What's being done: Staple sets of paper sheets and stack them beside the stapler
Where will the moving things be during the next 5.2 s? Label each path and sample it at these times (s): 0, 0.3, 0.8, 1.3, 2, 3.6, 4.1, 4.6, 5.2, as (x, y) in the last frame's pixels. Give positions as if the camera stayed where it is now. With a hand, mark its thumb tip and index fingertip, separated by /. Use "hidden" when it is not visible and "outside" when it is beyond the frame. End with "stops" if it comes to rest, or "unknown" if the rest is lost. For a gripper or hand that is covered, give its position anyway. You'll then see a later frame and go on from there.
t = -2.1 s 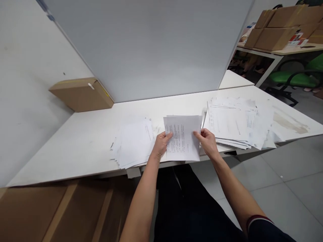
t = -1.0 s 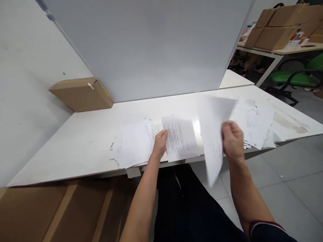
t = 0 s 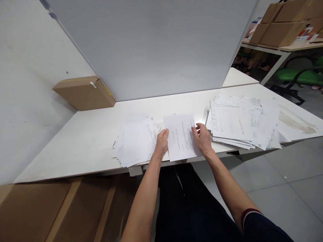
set of printed paper sheets: (181, 137) (181, 136) (183, 127) (183, 123) (191, 133) (202, 141) (168, 141) (139, 140) (139, 140)
left hand: (169, 129)/(172, 131) (169, 129)/(172, 130) (168, 128)/(169, 132) (159, 129)/(162, 127) (155, 131)/(158, 129) unknown
right hand: (193, 127)/(195, 125) (190, 132)/(188, 130) (197, 126)/(193, 121) (201, 122)/(198, 124) (202, 131)/(201, 131) (206, 136)/(202, 131) unknown

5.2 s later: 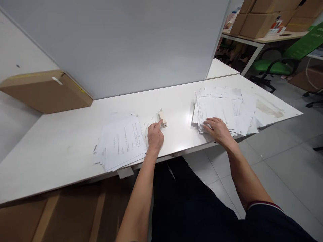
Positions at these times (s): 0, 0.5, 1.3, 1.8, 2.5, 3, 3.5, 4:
set of printed paper sheets: (216, 110) (181, 118) (171, 131) (173, 129) (169, 131) (171, 120) (168, 126) (171, 122)
left hand: (157, 130)/(162, 120) (158, 123)/(167, 124) (164, 128)/(165, 126) (159, 124)/(163, 126) (162, 127)/(164, 124) (151, 125)/(150, 122) (157, 133)/(156, 128) (155, 129)/(153, 125)
right hand: (205, 125)/(203, 124) (180, 141)/(175, 141) (203, 127)/(201, 125) (177, 137)/(174, 137) (182, 130)/(183, 124) (184, 121)/(187, 125) (180, 123)/(181, 125) (182, 119)/(184, 120)

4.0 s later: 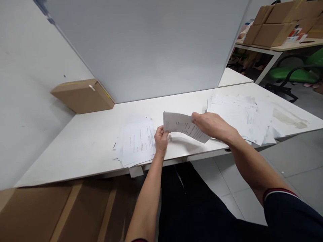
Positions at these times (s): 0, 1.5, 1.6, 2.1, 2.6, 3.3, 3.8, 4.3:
set of printed paper sheets: (184, 126) (200, 148) (200, 147) (196, 142) (196, 143) (204, 143) (138, 143) (138, 142)
left hand: (168, 131)/(167, 128) (168, 132)/(171, 124) (169, 133)/(173, 124) (169, 135)/(175, 125) (168, 136)/(176, 126) (170, 134)/(175, 126) (171, 133)/(173, 128) (172, 135)/(174, 124)
right hand: (195, 123)/(197, 124) (206, 143)/(202, 144) (206, 142)/(202, 143) (201, 140)/(200, 141) (202, 140)/(200, 141) (211, 137)/(206, 135) (147, 137)/(146, 133) (171, 140)/(168, 139)

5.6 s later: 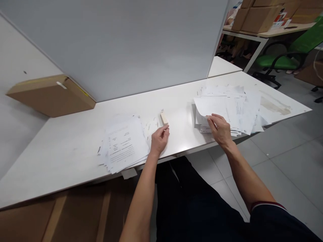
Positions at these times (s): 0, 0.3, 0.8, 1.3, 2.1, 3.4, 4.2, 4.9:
set of printed paper sheets: (212, 108) (176, 121) (175, 136) (174, 137) (171, 135) (172, 126) (171, 118) (185, 128)
left hand: (167, 130)/(168, 126) (160, 125)/(168, 125) (166, 129)/(167, 129) (166, 129)/(167, 129) (158, 124)/(164, 125) (156, 127)/(157, 122) (149, 125)/(152, 121) (145, 126)/(149, 125)
right hand: (208, 121)/(203, 119) (177, 144)/(173, 142) (186, 138)/(184, 132) (203, 126)/(203, 121) (170, 150)/(166, 152) (184, 124)/(181, 120) (189, 116)/(186, 116) (193, 121)/(193, 123)

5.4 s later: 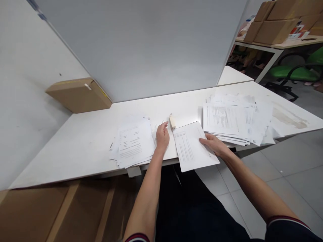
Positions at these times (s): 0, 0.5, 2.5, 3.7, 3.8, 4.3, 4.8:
set of printed paper sheets: (194, 145) (193, 143) (136, 142) stops
set of printed paper sheets: (225, 120) (225, 120) (225, 120) (222, 119) (222, 118) (217, 112) (185, 135)
left hand: (165, 128)/(168, 122) (166, 132)/(173, 124) (169, 132)/(171, 124) (171, 135)/(178, 128) (172, 135)/(178, 128) (182, 134)/(183, 131) (179, 131)/(181, 130)
right hand: (198, 140)/(196, 139) (197, 138)/(195, 136) (158, 140)/(156, 135) (207, 129)/(205, 130) (208, 128)/(205, 130) (211, 122)/(209, 122) (185, 148)/(184, 149)

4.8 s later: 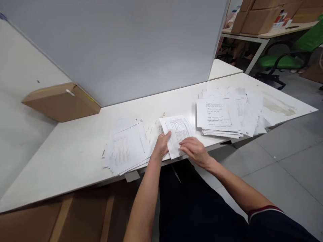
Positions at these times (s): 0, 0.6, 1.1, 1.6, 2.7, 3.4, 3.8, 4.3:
set of printed paper sheets: (179, 135) (180, 136) (180, 135) (180, 135) (173, 123) (169, 126) (180, 135) (189, 145)
left hand: (173, 131)/(175, 129) (171, 130)/(174, 129) (171, 131)/(174, 129) (172, 131)/(174, 129) (164, 128)/(166, 122) (158, 130)/(159, 124) (154, 127)/(161, 128) (160, 131)/(160, 124)
right hand: (180, 148)/(179, 148) (200, 128)/(199, 125) (202, 126)/(200, 127) (210, 118)/(208, 119) (189, 120)/(188, 121) (183, 127)/(180, 123) (188, 130)/(186, 130) (195, 141)/(194, 141)

